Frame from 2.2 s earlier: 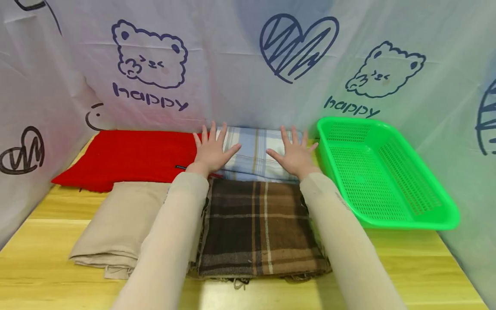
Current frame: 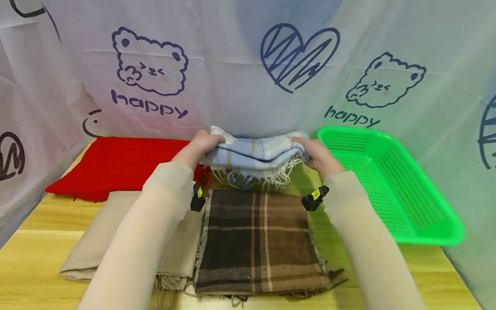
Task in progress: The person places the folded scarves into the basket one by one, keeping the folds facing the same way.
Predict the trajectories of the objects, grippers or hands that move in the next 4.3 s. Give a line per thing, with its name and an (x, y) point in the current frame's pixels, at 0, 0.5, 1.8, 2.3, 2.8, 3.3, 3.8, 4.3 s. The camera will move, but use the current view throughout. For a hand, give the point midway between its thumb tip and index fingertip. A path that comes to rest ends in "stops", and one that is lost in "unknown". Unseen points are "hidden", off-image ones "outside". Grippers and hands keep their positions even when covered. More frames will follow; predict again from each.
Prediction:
blue and white plaid scarf: (254, 153) (248, 183) (257, 193) (253, 193) (258, 202) (257, 201) (262, 186) (290, 157)
left hand: (220, 145) (207, 178) unknown
right hand: (288, 142) (289, 179) (287, 193) (276, 197) (292, 186) (287, 184) (289, 168) (313, 136)

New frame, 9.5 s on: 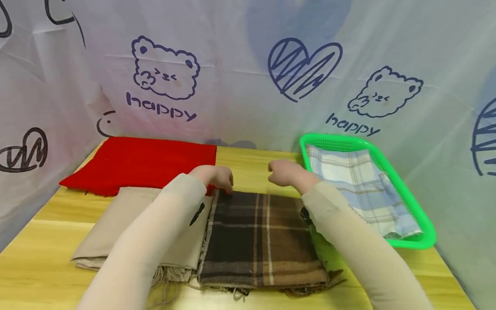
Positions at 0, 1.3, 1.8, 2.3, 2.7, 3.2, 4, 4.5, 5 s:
brown plaid scarf: (260, 237) (254, 212) (253, 213) (259, 210) (256, 206) (249, 195) (248, 194) (249, 178) (255, 168)
left hand: (230, 191) (240, 182) (243, 189) (248, 187) (243, 192) (228, 177) (219, 181) (220, 164) (223, 153)

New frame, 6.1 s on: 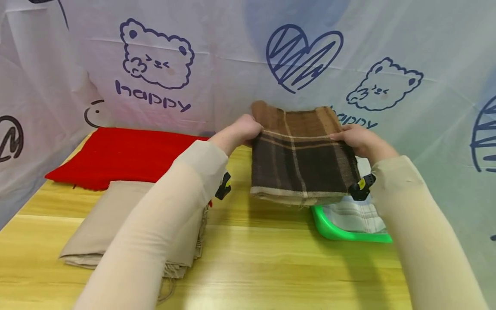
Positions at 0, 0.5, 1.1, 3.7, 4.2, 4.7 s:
brown plaid scarf: (301, 153) (324, 157) (349, 162) (364, 184) (353, 184) (353, 184)
left hand: (258, 127) (278, 131) (298, 140) (329, 183) (242, 142) (179, 169)
right hand: (329, 132) (349, 136) (370, 145) unknown

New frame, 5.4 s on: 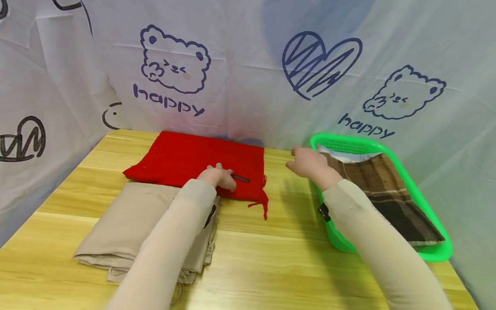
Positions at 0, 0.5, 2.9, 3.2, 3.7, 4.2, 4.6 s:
red scarf: (203, 164) (234, 170) (251, 184) (252, 185) (257, 189) (253, 189) (256, 186)
left hand: (233, 178) (253, 178) (236, 183) (241, 187) (250, 196) (229, 176) (233, 174)
right hand: (286, 158) (286, 164) (266, 196) (266, 196) (273, 183) (259, 192) (267, 182)

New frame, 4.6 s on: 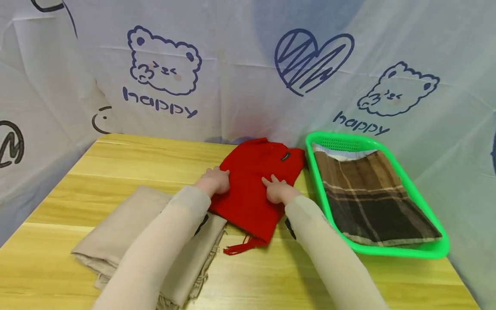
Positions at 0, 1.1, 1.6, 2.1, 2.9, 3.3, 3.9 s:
red scarf: (251, 188) (264, 199) (263, 198) (262, 195) (267, 174) (285, 162) (326, 167)
left hand: (228, 176) (227, 182) (237, 182) (231, 177) (235, 141) (247, 125) (285, 125)
right hand: (263, 183) (287, 176) (284, 179) (283, 173) (284, 140) (300, 128) (339, 128)

